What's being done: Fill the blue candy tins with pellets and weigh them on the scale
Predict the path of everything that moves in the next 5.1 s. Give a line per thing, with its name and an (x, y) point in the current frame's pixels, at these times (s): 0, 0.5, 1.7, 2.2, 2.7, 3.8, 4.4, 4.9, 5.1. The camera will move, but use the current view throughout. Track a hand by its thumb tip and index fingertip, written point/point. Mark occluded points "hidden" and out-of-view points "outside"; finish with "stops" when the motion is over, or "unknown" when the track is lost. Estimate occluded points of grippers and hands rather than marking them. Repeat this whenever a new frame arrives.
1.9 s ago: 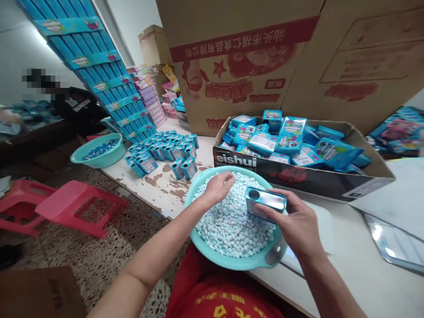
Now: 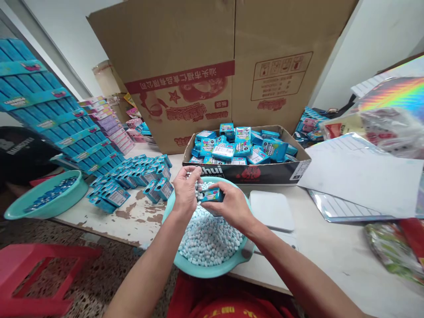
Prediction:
blue candy tin: (211, 198) (218, 200) (213, 201) (233, 201) (285, 193) (269, 203) stops
blue candy tin: hidden hidden hidden hidden hidden hidden (233, 152) (238, 148) (221, 195)
left hand: (203, 166)/(197, 170) (195, 170)/(189, 174) (210, 177)/(206, 182) (203, 189)/(200, 191) (219, 215)/(213, 206) (206, 198)/(203, 197) (202, 193)/(201, 196) (194, 192)/(193, 195) (190, 181)/(189, 185)
right hand: (203, 204)/(207, 190) (208, 203)/(213, 190) (203, 205)/(206, 193) (224, 204)/(228, 191) (273, 195)/(279, 188) (246, 153)/(239, 145) (237, 161)/(230, 150) (238, 144)/(242, 137) (218, 191)/(223, 181)

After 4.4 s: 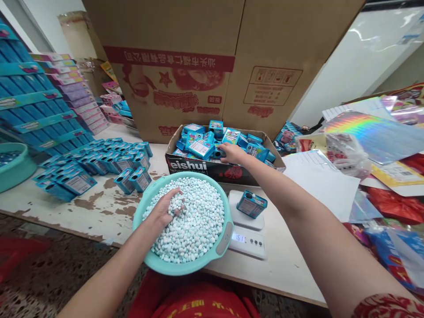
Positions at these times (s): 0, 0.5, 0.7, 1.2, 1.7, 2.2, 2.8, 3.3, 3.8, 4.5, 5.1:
blue candy tin: (219, 151) (226, 148) (203, 194) (195, 204) (195, 207) (196, 204) (196, 203) (217, 206) (216, 207) (195, 204) (193, 205)
left hand: (183, 189)/(182, 192) (174, 187)/(173, 190) (172, 175)/(171, 179) (183, 162)/(177, 167) (186, 163)/(184, 173) (190, 163)/(185, 168) (191, 164)/(187, 171) (191, 182)/(188, 185) (199, 200)/(192, 200) (186, 163)/(182, 169) (187, 167)/(183, 172)
right hand: (222, 161)/(216, 149) (228, 145)/(233, 138) (201, 189)/(207, 179) (188, 202)/(194, 192) (189, 203)/(193, 195) (189, 202)/(194, 192) (191, 200)/(197, 190) (216, 202)/(220, 192) (217, 203)/(222, 193) (190, 202)/(196, 192) (188, 203)/(193, 193)

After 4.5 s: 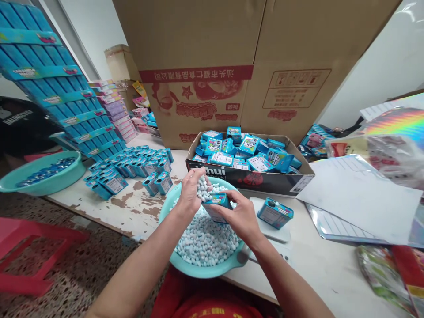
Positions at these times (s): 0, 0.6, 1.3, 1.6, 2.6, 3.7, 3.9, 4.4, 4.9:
blue candy tin: (275, 213) (275, 213) (275, 213) (275, 213) (275, 213) (275, 213) (278, 210) (257, 196) (222, 199)
blue candy tin: (217, 207) (215, 207) (212, 211) (217, 205) (226, 210) (336, 257) (341, 260) stops
left hand: (209, 166)/(204, 173) (209, 170)/(205, 175) (212, 169)/(206, 174) (215, 167)/(208, 173) (214, 194)/(212, 200) (211, 209)/(208, 211) (208, 206)/(207, 207) (210, 184)/(215, 186) (207, 189)/(213, 191)
right hand: (211, 204)/(217, 195) (210, 205)/(214, 196) (208, 208)/(212, 197) (213, 205)/(218, 195) (225, 207)/(231, 198) (301, 235)/(330, 225) (271, 213)/(280, 205) (256, 199)/(257, 191) (229, 196)/(222, 192)

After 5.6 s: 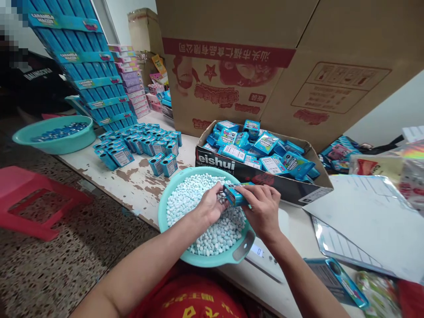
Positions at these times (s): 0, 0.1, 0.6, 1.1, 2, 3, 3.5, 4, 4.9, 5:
blue candy tin: (235, 195) (237, 196) (281, 208) (280, 214) (280, 214) (232, 185) (154, 175) stops
blue candy tin: (337, 281) (337, 281) (337, 281) (337, 281) (337, 281) (337, 281) (329, 273) (280, 214) stops
left hand: (220, 183)/(223, 186) (222, 183)/(224, 186) (214, 181)/(217, 184) (214, 191)/(218, 188) (215, 190)/(218, 190) (219, 186)/(217, 185) (151, 173)/(147, 173) (179, 180)/(173, 178) (196, 195)/(192, 194) (197, 195)/(193, 195)
right hand: (245, 196)/(237, 189) (247, 196)/(238, 189) (276, 207)/(284, 207) (300, 226)/(313, 222) (302, 247)/(304, 245) (276, 225)/(294, 207) (329, 278)/(340, 288) (283, 219)/(287, 215) (290, 222)/(298, 216) (286, 220)/(296, 214)

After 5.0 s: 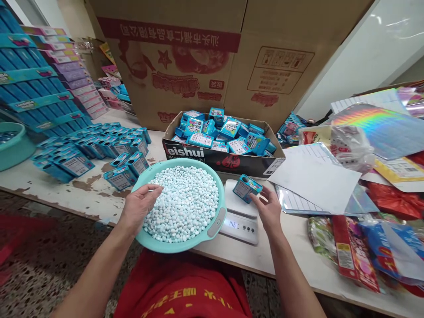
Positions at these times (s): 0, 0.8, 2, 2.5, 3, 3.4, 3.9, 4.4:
blue candy tin: (247, 189) (197, 194) (245, 190) (245, 190) (245, 190) (245, 190) (245, 188) (206, 188)
left hand: (164, 188)/(162, 189) (192, 151)/(190, 155) (159, 192)/(159, 194) (160, 191)/(159, 195) (165, 194)/(163, 196) (188, 222)/(197, 208) (176, 178)/(175, 184) (191, 167)/(200, 166)
right hand: (251, 193)/(260, 186) (196, 194)/(199, 189) (257, 199)/(266, 194) (266, 215)/(269, 214) (261, 213)/(263, 212) (251, 197)/(260, 192) (249, 190)/(254, 186) (209, 188)/(212, 179)

